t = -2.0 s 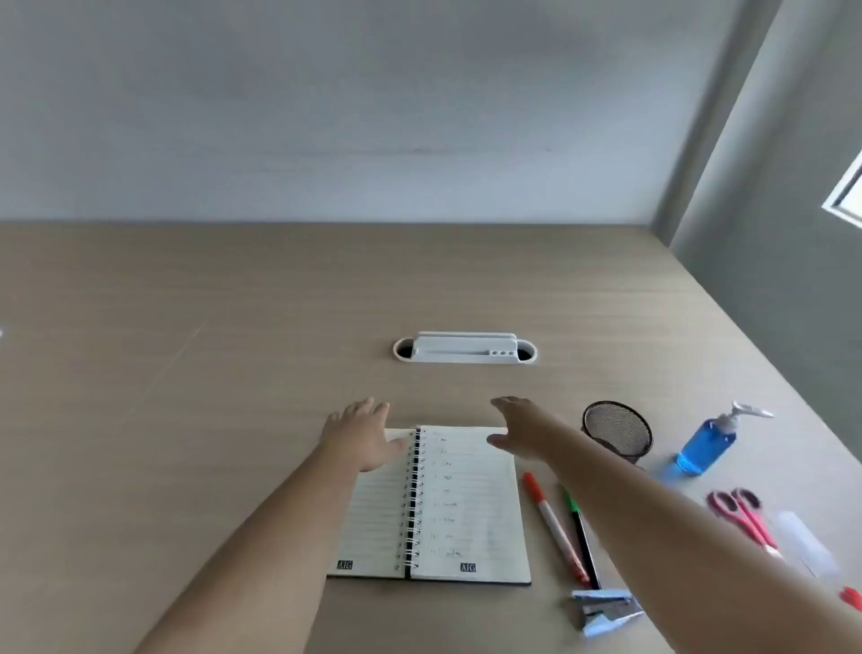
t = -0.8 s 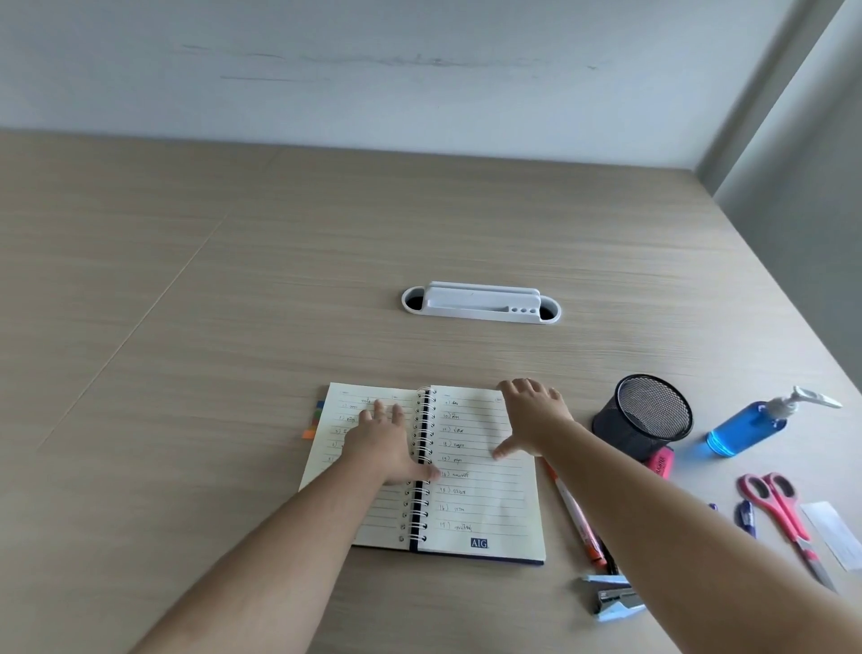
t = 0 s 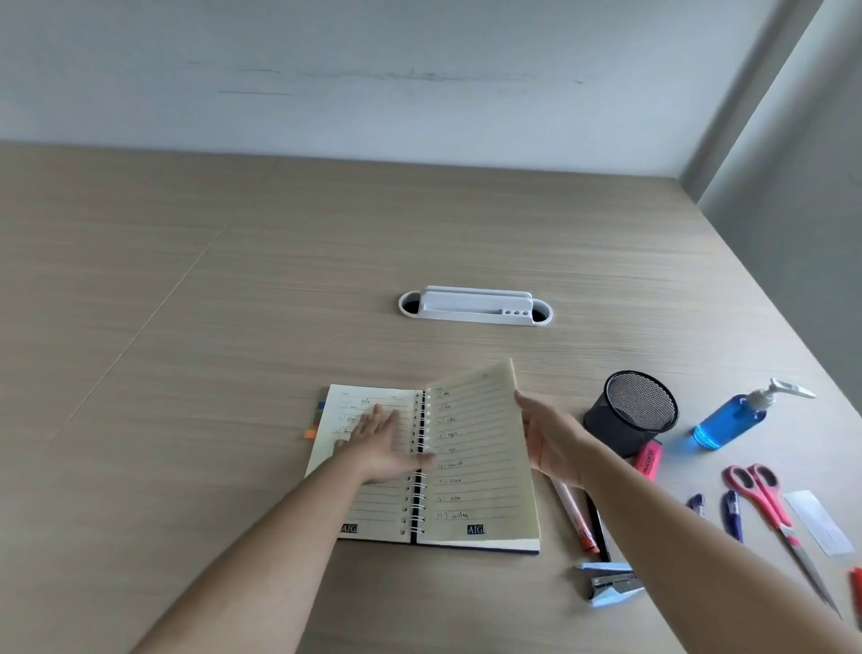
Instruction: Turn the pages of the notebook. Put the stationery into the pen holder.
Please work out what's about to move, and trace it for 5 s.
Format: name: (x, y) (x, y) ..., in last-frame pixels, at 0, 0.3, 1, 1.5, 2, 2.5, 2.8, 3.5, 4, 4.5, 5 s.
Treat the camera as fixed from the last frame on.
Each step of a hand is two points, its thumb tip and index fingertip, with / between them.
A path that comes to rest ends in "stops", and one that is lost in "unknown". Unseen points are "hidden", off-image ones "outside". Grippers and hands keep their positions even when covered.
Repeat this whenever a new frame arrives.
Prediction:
spiral notebook: (420, 465) (418, 471) (419, 464) (419, 464) (417, 466) (418, 421) (417, 373) (416, 365) (425, 366) stops
orange-capped marker: (571, 507) (571, 507) (571, 507) (571, 507) (571, 507) (571, 507) (571, 507) (571, 507) (563, 504) (540, 452) (637, 367)
green-capped black marker: (595, 523) (595, 523) (595, 523) (595, 523) (595, 523) (595, 523) (595, 523) (595, 523) (623, 500) (677, 479) (712, 381)
left hand: (437, 452)/(392, 408) (377, 354)/(377, 400) (333, 446)/(303, 414) (396, 535)/(406, 417) (391, 539)/(384, 465) (391, 482)/(369, 411) (388, 420)/(375, 370) (451, 431)/(455, 381) (536, 471)/(550, 452) (530, 440)/(532, 433) (644, 338)/(634, 348)
right hand: (511, 397)/(483, 415) (428, 407)/(405, 426) (472, 475)/(468, 420) (472, 473)/(468, 418) (464, 542)/(472, 475) (468, 482)/(477, 421) (462, 422)/(470, 372) (532, 399)/(527, 401) (591, 486)/(606, 489) (606, 449)/(620, 460) (671, 376)/(670, 371)

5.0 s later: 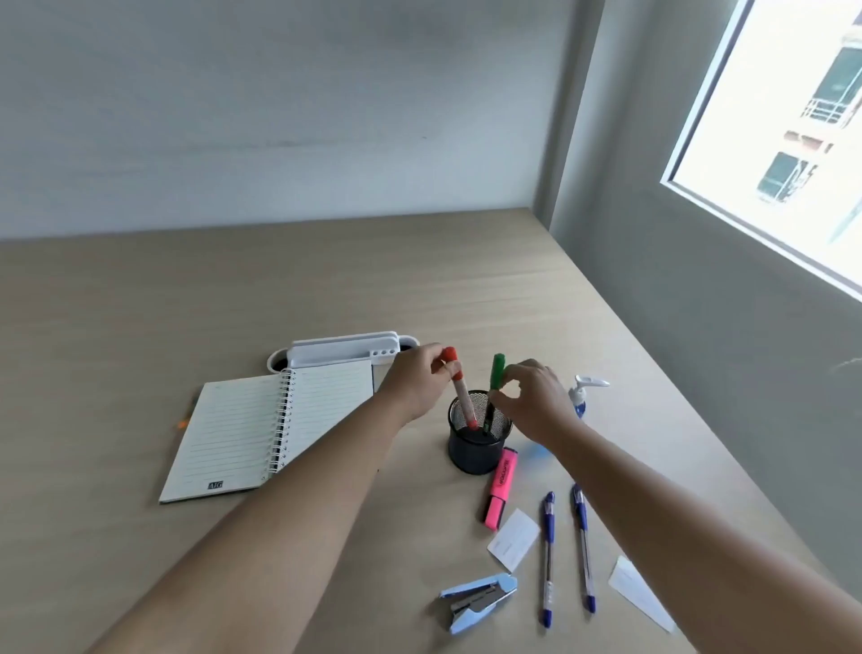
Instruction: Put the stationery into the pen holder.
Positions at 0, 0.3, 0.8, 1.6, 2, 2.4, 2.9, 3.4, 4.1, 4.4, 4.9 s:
orange-capped marker: (461, 388) (465, 419) (472, 403) stops
green-capped black marker: (493, 394) (486, 419) stops
light blue stapler: (477, 601) (477, 601) (477, 601) (463, 576) (436, 468) (461, 389) (467, 425) (459, 432) stops
pink highlighter: (500, 488) (500, 488) (500, 488) (508, 469) (553, 422) (535, 385) (496, 421) (496, 413) stops
blue ballpoint pen: (548, 560) (548, 560) (548, 560) (548, 560) (548, 560) (548, 560) (548, 560) (548, 560) (552, 558) (551, 560) (500, 440)
blue ballpoint pen: (585, 549) (585, 549) (585, 549) (585, 549) (585, 549) (585, 549) (585, 549) (585, 549) (589, 547) (587, 548) (556, 415)
left hand: (458, 362)/(455, 372) (469, 399)/(462, 402) (465, 460)/(460, 461) (454, 593)/(437, 583) (450, 474)/(445, 460) (474, 378)/(459, 372) (476, 431)/(471, 414) (469, 421)/(464, 403) (565, 559)/(534, 552) (553, 571)/(536, 574) (505, 465)/(508, 457)
right hand: (492, 391)/(495, 386) (485, 420)/(486, 415) (548, 456)/(545, 461) (497, 484)/(515, 501) (564, 436)/(576, 443) (540, 375)/(547, 377) (495, 408)/(510, 407) (492, 416)/(500, 381) (589, 518)/(616, 534) (581, 528)/(609, 539) (552, 405)/(563, 416)

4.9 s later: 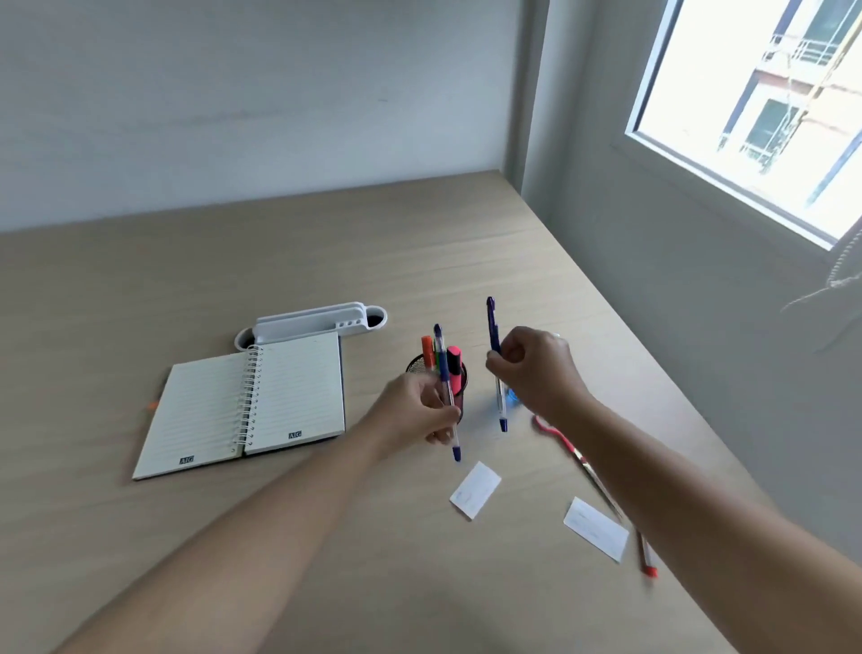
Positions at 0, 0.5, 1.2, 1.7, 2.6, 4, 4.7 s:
blue ballpoint pen: (447, 392) (421, 351) (427, 373) (433, 363) stops
blue ballpoint pen: (497, 364) (452, 346) (450, 364) (439, 362) stops
pink-handled scissors: (569, 440) (569, 440) (569, 440) (569, 440) (557, 459) (401, 307) (413, 351)
red-capped marker: (646, 556) (646, 556) (646, 556) (646, 556) (685, 497) (452, 349) (450, 354)
left hand: (450, 416)/(454, 408) (431, 362)/(431, 358) (424, 356)/(416, 340) (505, 376)/(507, 370) (533, 417)/(520, 413) (369, 269)/(376, 265) (395, 324)/(394, 324)
right hand: (492, 355)/(502, 364) (449, 345)/(456, 349) (446, 375)/(456, 373) (578, 384)/(582, 384) (652, 470)/(670, 480) (449, 338)/(446, 340) (446, 354)/(441, 346)

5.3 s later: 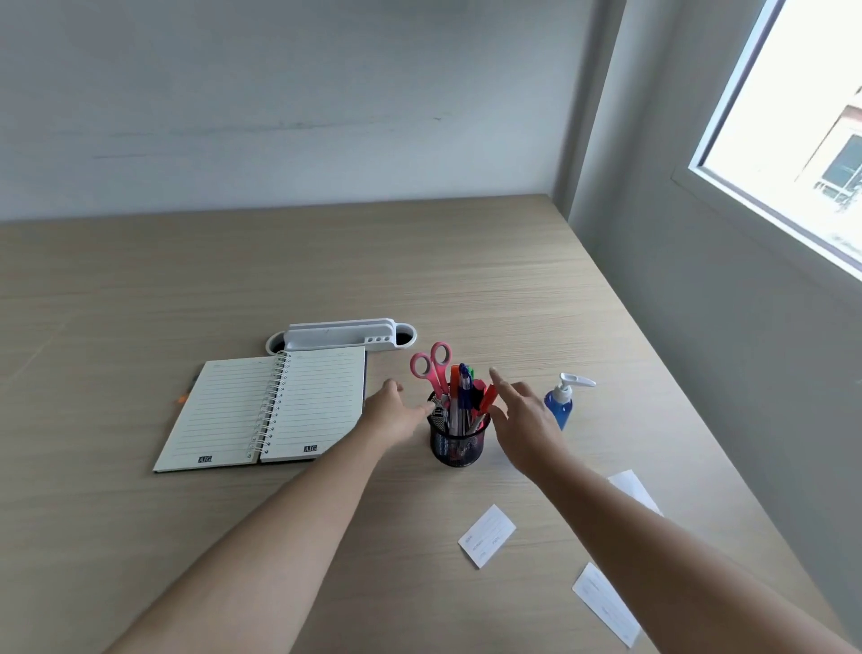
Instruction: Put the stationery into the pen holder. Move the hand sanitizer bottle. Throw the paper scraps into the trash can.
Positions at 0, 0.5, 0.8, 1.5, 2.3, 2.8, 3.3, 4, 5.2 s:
orange-capped marker: (454, 402) (454, 399) (433, 371) (409, 324) stops
green-capped black marker: (471, 375) (471, 374) (448, 347) (421, 301) stops
light blue stapler: (439, 419) (440, 416) (419, 387) (394, 335) stops
pink highlighter: (478, 395) (477, 395) (453, 366) (425, 319) stops
blue ballpoint pen: (463, 401) (463, 398) (442, 370) (416, 322) stops
blue ballpoint pen: (469, 401) (468, 398) (445, 370) (420, 323) stops
pink-handled scissors: (438, 382) (438, 380) (418, 355) (395, 308) stops
red-capped marker: (485, 406) (486, 403) (462, 374) (432, 327) stops
black mesh pen holder: (458, 429) (457, 430) (437, 401) (412, 350) stops
blue hand sanitizer pump bottle: (558, 407) (558, 407) (558, 407) (558, 407) (558, 407) (532, 371) (485, 348) stops
white paper scrap: (486, 535) (486, 535) (486, 535) (486, 535) (486, 535) (486, 535) (486, 535) (486, 535) (521, 500)
white paper scrap: (606, 603) (606, 603) (606, 603) (606, 603) (606, 603) (606, 603) (606, 603) (606, 603) (583, 519)
left hand: (430, 401)/(401, 389) (437, 425)/(433, 423) (416, 395)/(411, 392) (390, 340)/(384, 341) (573, 386)/(565, 358) (544, 339)/(548, 339) (493, 311)/(494, 308) (497, 441)/(509, 420) (515, 489)/(528, 497)
right hand: (491, 403)/(490, 365) (482, 419)/(483, 416) (458, 389)/(463, 387) (436, 346)/(440, 349) (561, 430)/(570, 390) (526, 379)/(528, 352) (479, 351)/(480, 329) (572, 469)/(558, 449) (582, 525)/(588, 518)

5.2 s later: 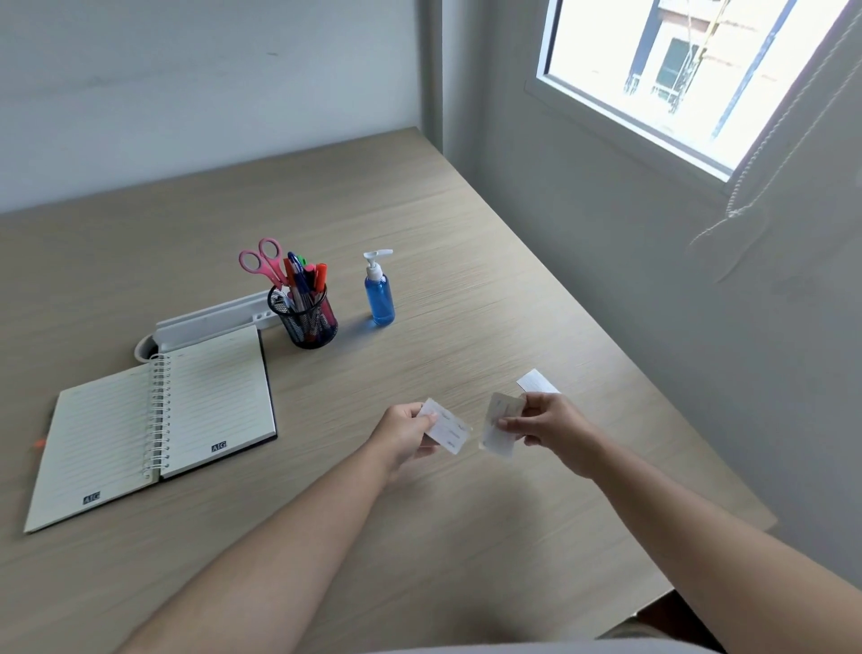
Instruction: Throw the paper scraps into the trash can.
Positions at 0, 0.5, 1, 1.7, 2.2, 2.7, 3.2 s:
white paper scrap: (443, 425) (477, 412) (467, 422) (511, 428) outside outside outside
white paper scrap: (501, 423) (499, 414) (484, 418) (533, 437) outside outside hidden
white paper scrap: (537, 384) (537, 384) (543, 389) (646, 461) outside outside outside
left hand: (435, 416)/(447, 420) (497, 430)/(488, 409) (479, 434)/(471, 417) (526, 454)/(518, 437) outside outside outside
right hand: (498, 428)/(502, 420) (511, 392)/(528, 394) (556, 410)/(525, 372) (643, 455)/(633, 454) outside outside outside

